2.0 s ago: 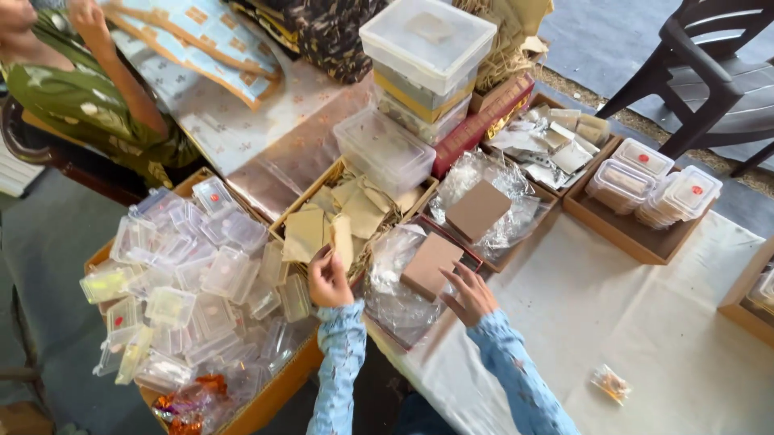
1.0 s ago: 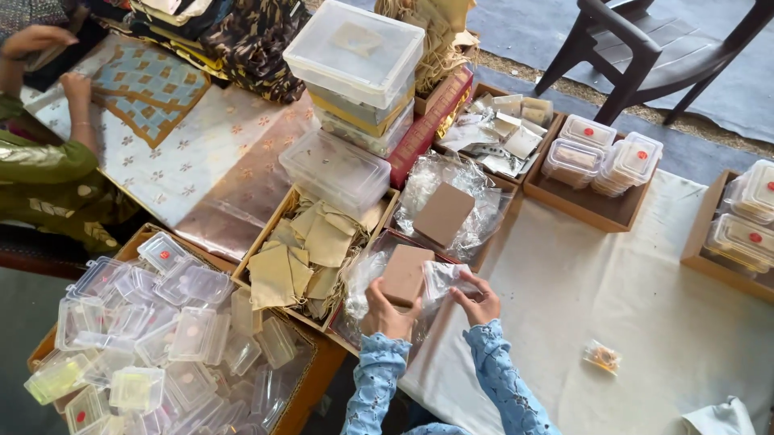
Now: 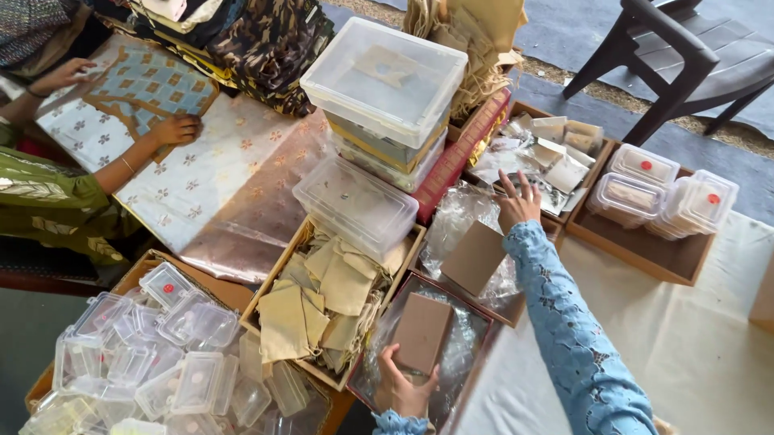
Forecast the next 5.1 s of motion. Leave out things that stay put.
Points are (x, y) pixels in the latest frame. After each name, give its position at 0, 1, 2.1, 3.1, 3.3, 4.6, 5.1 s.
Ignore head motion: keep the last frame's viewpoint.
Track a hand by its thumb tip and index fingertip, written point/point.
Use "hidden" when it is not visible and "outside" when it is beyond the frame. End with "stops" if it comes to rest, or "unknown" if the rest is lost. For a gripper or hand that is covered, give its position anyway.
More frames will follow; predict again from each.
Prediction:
beige cloth drawstring pouch: hidden (425, 419) (435, 432) outside outside outside outside
left hand: (436, 367)/(393, 345) (427, 357)/(388, 344) (458, 404)/(400, 363) outside outside outside/(600, 433) outside
right hand: (506, 206)/(492, 196) (435, 376)/(434, 345) outside/(538, 432) outside outside outside outside

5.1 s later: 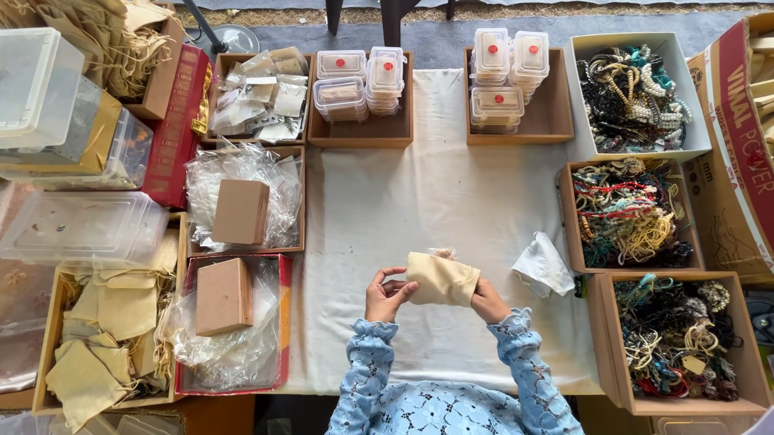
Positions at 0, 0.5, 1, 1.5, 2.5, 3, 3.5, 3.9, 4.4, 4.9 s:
beige cloth drawstring pouch: (443, 279) (440, 281) (436, 291) (426, 285) (399, 284) (403, 284) (396, 279) (400, 283) (406, 284) (419, 282)
small clear packet of orange jewelry: (443, 253) (443, 253) (443, 253) (443, 253) (440, 256) (442, 264) (437, 273) (433, 280) (438, 282) hidden
left hand: (415, 286)/(405, 271) (415, 288)/(403, 265) (447, 313)/(436, 263) (439, 300)/(422, 259) (419, 291)/(389, 261) (421, 297)/(396, 261) (420, 288)/(406, 256) (431, 299)/(416, 260) (440, 299)/(425, 260) (440, 294)/(423, 265)
right hand: (453, 293)/(446, 278) (450, 290)/(448, 270) (441, 292)/(434, 281) (437, 295)/(430, 276) (446, 263)/(438, 242) (445, 269)/(446, 259) (444, 276)/(441, 265) (439, 278)/(441, 271) (441, 279)/(445, 274) (443, 280)/(447, 275)

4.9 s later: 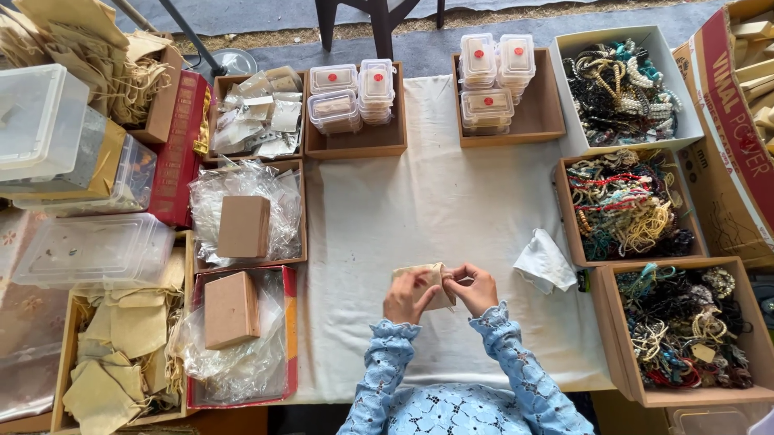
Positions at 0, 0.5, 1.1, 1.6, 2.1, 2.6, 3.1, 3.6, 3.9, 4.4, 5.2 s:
beige cloth drawstring pouch: (422, 285) (422, 286) (427, 291) (420, 275) (444, 271) (424, 268) (429, 274) (426, 272) (429, 273) (428, 271) (439, 284)
left hand: (443, 296)/(425, 267) (432, 287)/(422, 273) (423, 278)/(414, 272) (434, 280)/(423, 274) (411, 279)/(434, 285) (428, 270)/(425, 260) (430, 272)/(426, 264) (426, 271)/(425, 264) (417, 274)/(425, 267) (392, 284)/(386, 277) (430, 279)/(429, 273)
right hand: (446, 281)/(450, 277) (441, 287)/(452, 275) (439, 292)/(445, 282) (447, 278)/(450, 270) (460, 272)/(463, 265) (453, 278)/(455, 268) (452, 275)/(450, 267) (455, 272)/(451, 270) (436, 276)/(442, 272) (439, 265)/(436, 259) (448, 277)/(443, 262)

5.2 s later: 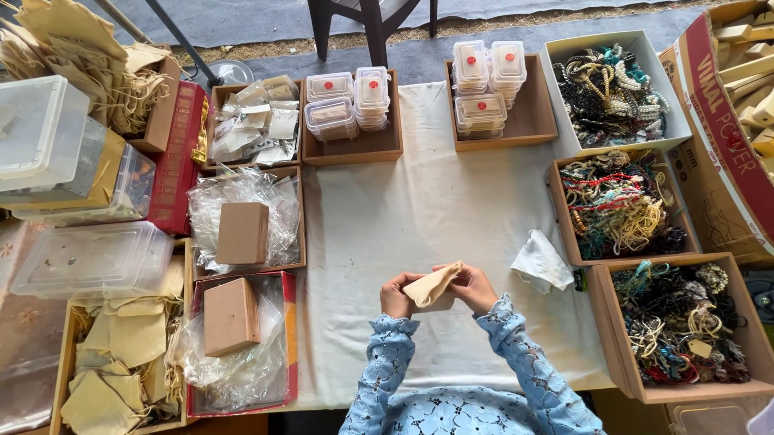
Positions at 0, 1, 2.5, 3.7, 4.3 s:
left hand: (423, 283)/(423, 277) (430, 292)/(415, 270) (443, 306)/(443, 280) (431, 288)/(430, 285) (425, 285)/(429, 278)
right hand: (442, 280)/(437, 266) (442, 292)/(435, 275) (459, 280)/(449, 278) (451, 285)/(447, 275) (452, 283)/(449, 271)

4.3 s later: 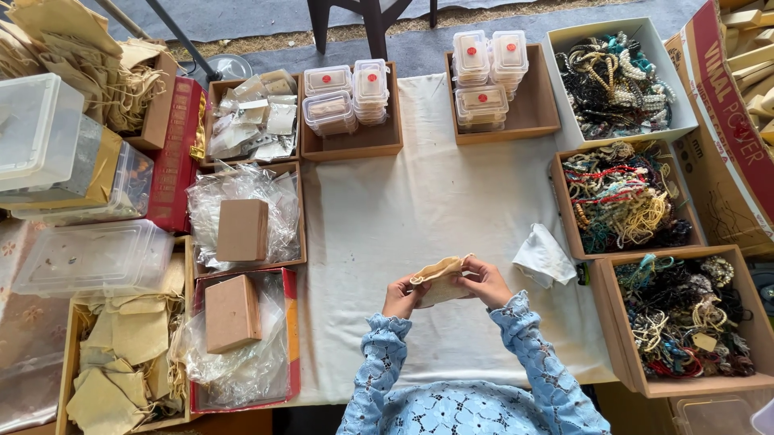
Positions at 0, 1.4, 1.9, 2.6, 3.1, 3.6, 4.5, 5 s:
beige cloth drawstring pouch: (440, 280) (444, 284) (442, 282) (442, 295) (442, 293) (416, 283) (370, 247) (367, 249)
left hand: (428, 281)/(432, 274) (440, 298)/(438, 278) (438, 291)/(436, 279) (444, 291)/(442, 284) (442, 290)/(441, 283) (413, 282)/(410, 277) (386, 255)/(380, 235) (408, 261)/(377, 234)
right hand: (455, 280)/(452, 267) (461, 269)/(449, 269) (460, 272)/(450, 270) (453, 275)/(451, 279) (453, 277)/(447, 274) (456, 285)/(457, 275) (470, 274)/(470, 277) (471, 274)/(471, 276)

